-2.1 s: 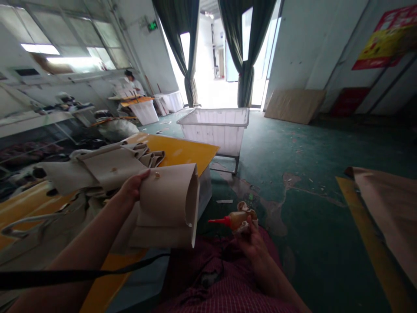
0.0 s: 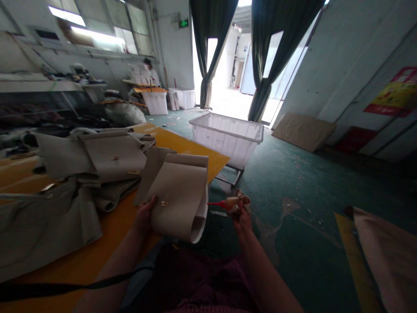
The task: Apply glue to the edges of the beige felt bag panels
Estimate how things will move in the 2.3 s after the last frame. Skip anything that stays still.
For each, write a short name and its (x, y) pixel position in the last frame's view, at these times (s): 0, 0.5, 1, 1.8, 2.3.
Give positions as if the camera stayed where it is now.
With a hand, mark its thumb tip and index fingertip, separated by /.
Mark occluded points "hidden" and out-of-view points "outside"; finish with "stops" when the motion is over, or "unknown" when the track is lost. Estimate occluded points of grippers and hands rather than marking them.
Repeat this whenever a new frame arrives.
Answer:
glue bottle with red nozzle: (231, 204) (232, 211) (232, 220) (235, 223) (231, 222)
right hand: (238, 199)/(240, 199) (240, 206)/(239, 205) (243, 216)/(242, 211) (244, 220)/(246, 213) (241, 221)/(244, 211)

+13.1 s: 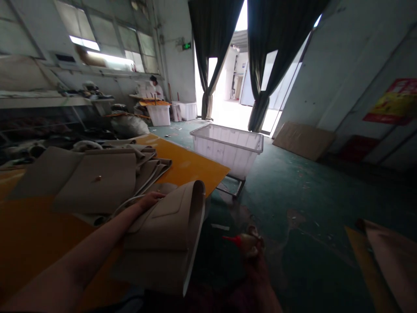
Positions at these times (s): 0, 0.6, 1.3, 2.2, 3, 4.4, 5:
glue bottle with red nozzle: (245, 243) (221, 191) (222, 204) (218, 229) hidden (238, 240) (233, 218)
beige felt bag with handle: hidden (166, 228) (169, 229) (168, 226) (167, 226) (179, 222) (180, 222)
right hand: (256, 237)/(247, 235) (228, 185)/(228, 184) (228, 198)/(230, 195) (226, 223)/(229, 219) unknown

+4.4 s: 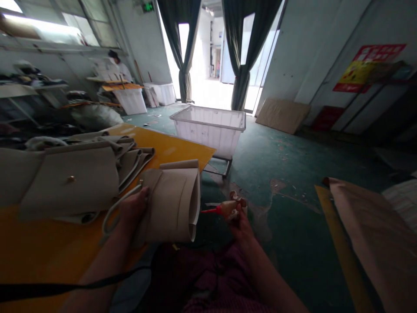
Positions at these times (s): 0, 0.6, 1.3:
glue bottle with red nozzle: (227, 209) (221, 191) (221, 218)
right hand: (236, 202)/(234, 202) (229, 187)/(229, 185) (231, 213)/(230, 209)

